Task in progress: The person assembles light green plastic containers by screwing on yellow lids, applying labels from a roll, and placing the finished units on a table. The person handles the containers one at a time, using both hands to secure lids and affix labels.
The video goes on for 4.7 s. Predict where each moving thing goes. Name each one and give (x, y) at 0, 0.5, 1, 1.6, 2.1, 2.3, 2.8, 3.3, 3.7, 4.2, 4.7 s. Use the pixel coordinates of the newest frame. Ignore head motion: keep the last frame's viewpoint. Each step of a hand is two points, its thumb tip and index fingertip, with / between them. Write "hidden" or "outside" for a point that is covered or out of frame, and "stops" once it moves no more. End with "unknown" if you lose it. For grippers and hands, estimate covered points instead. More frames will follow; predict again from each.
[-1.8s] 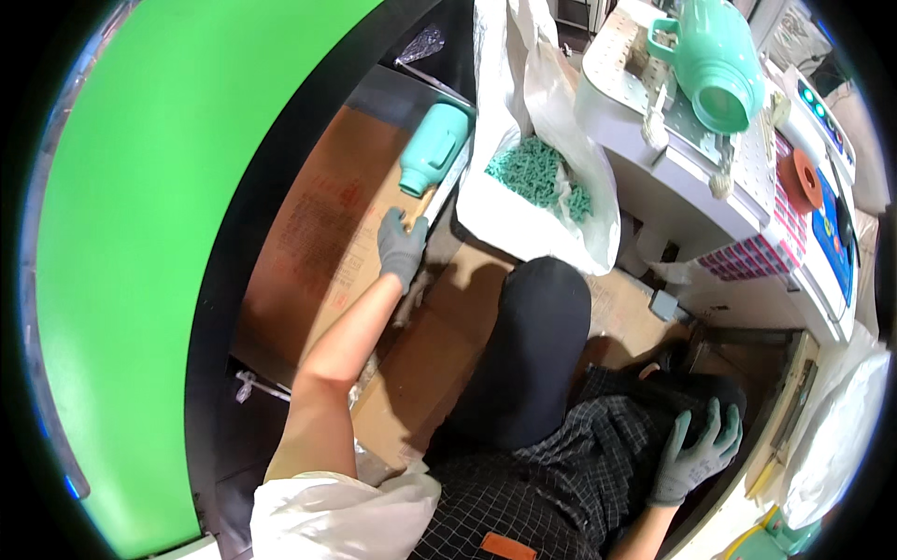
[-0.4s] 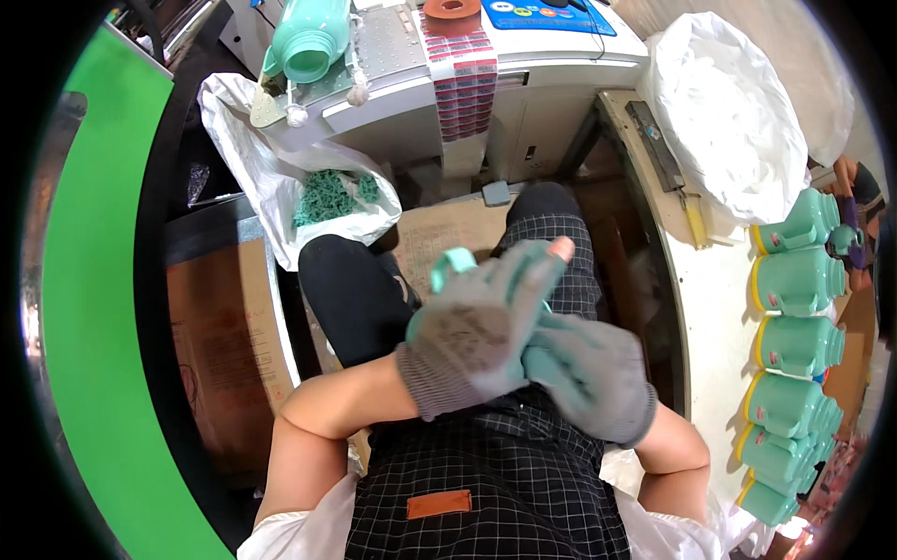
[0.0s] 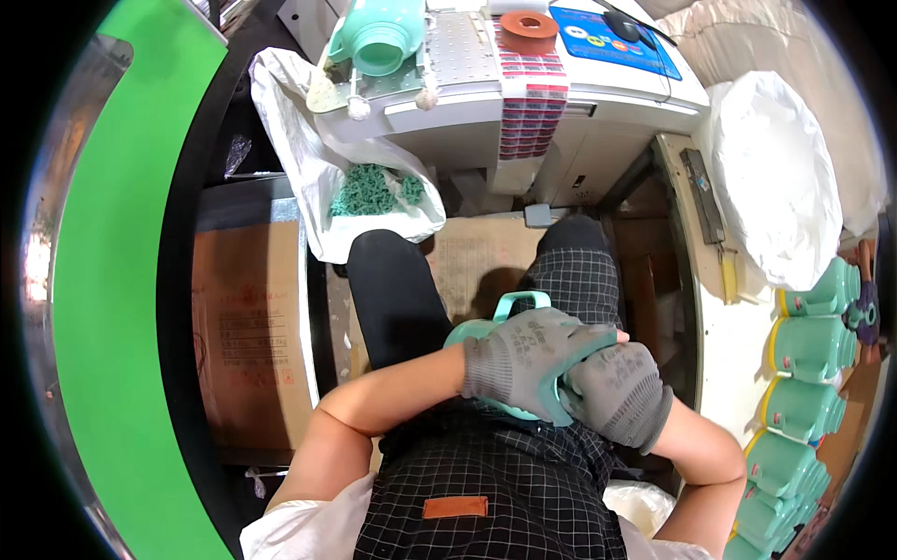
light green plastic jug with handle: (502, 343) (477, 359) (479, 356) (488, 348) (487, 347) (481, 345) (499, 345) (491, 346) (497, 343) (498, 335) (503, 365)
translucent white plastic ring: hidden hidden hidden hidden hidden hidden (751, 223) (527, 315) (528, 328) (525, 340) hidden
left hand: (563, 412)/(622, 330) (525, 428)/(556, 359) (501, 378)/(526, 294) (541, 354)/(556, 285) (541, 353)/(553, 286) (537, 351)/(546, 284) (553, 339)/(562, 255) (531, 349)/(514, 322) (533, 365)/(512, 333) (507, 374)/(510, 341) (511, 338)/(522, 308)
right hand: (566, 393)/(573, 376) (485, 202)/(492, 150) (670, 254)/(669, 255) (750, 209)/(755, 204) (788, 219)/(793, 209) (798, 221)/(804, 212) (740, 219)/(747, 215) (529, 365)/(543, 321) (515, 374)/(534, 343) (530, 370)/(547, 342) (496, 379)/(523, 347)

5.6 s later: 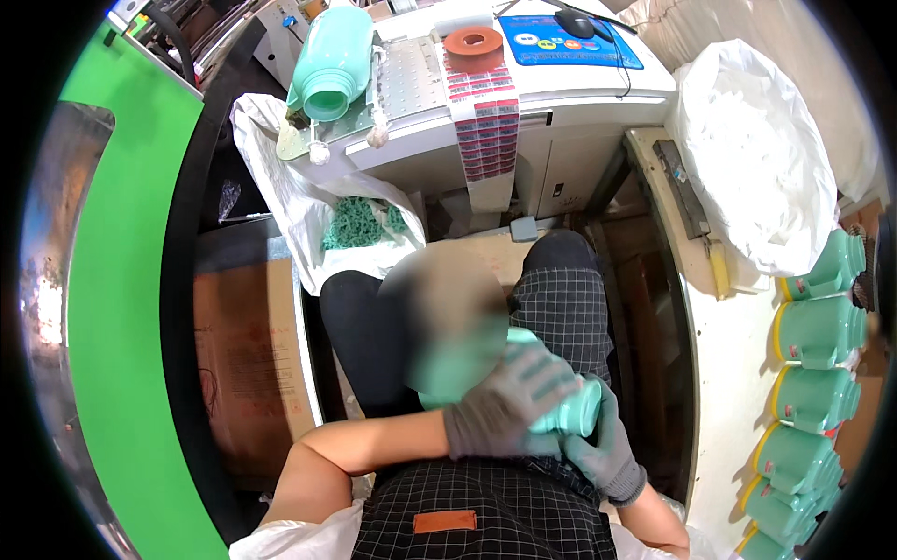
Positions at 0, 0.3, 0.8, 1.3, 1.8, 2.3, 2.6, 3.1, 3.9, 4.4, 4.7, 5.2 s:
light green plastic jug with handle: (502, 381) (543, 381) (583, 288) (589, 291) (584, 295) (591, 294) (586, 255) (311, 70) (337, 63) stops
light green plastic jug with handle: (334, 60) (334, 60) (334, 60) (334, 60) (334, 60) (334, 60) (319, 63) (410, 370) (421, 366) (452, 338) (451, 328) (494, 334)
small red and white label: hidden hidden hidden hidden (547, 255) (566, 246) (574, 193) hidden hidden hidden hidden hidden
left hand: (567, 439)/(573, 383) (529, 313)/(529, 269) (475, 117)/(469, 110) (473, 159)/(468, 156) (530, 250)/(526, 243) (396, 180)/(369, 152) (341, 120)/(341, 82) (426, 351)/(397, 293) (424, 349)/(408, 301) (441, 270)/(451, 228) (462, 257)/(469, 228) (485, 262)/(493, 238)
right hand: (562, 442)/(595, 373) (617, 412)/(630, 355) (576, 395)/(648, 339) (580, 392)/(650, 347) (564, 393)/(638, 361) (578, 389)/(652, 343) (607, 351)/(673, 301) (356, 124)/(326, 83) (427, 199)/(426, 138) (660, 555)/outside (593, 548)/(591, 547) (587, 553)/(600, 548)

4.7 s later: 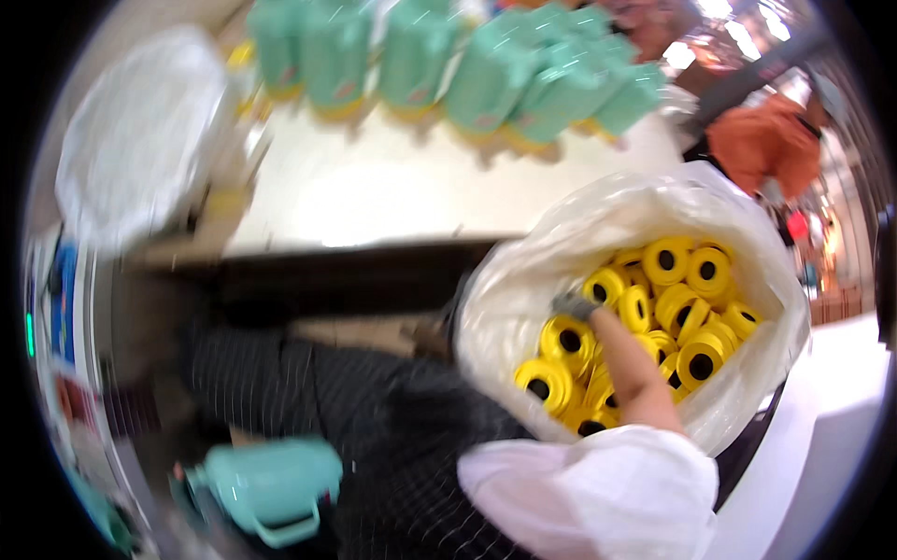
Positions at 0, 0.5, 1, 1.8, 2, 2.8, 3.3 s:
light green plastic jug with handle: (266, 483) (274, 445) (236, 439) (218, 490) (219, 493) (206, 488) (210, 473)
yellow round lid: hidden (554, 334) (238, 278) (210, 405) (219, 404) (222, 389) (233, 361)
left hand: (193, 482)/(178, 464) (198, 459)/(185, 442) (214, 526)/(206, 505) (232, 542)/(226, 523) (228, 536)/(223, 522) (216, 550)/(201, 530) (184, 555)/(162, 531)
right hand: (552, 311)/(553, 309) (545, 333)/(549, 310) (231, 278)/(228, 237) (242, 427)/(209, 384) (253, 424)/(224, 391) (251, 331)/(190, 285) (276, 445)/(229, 378)

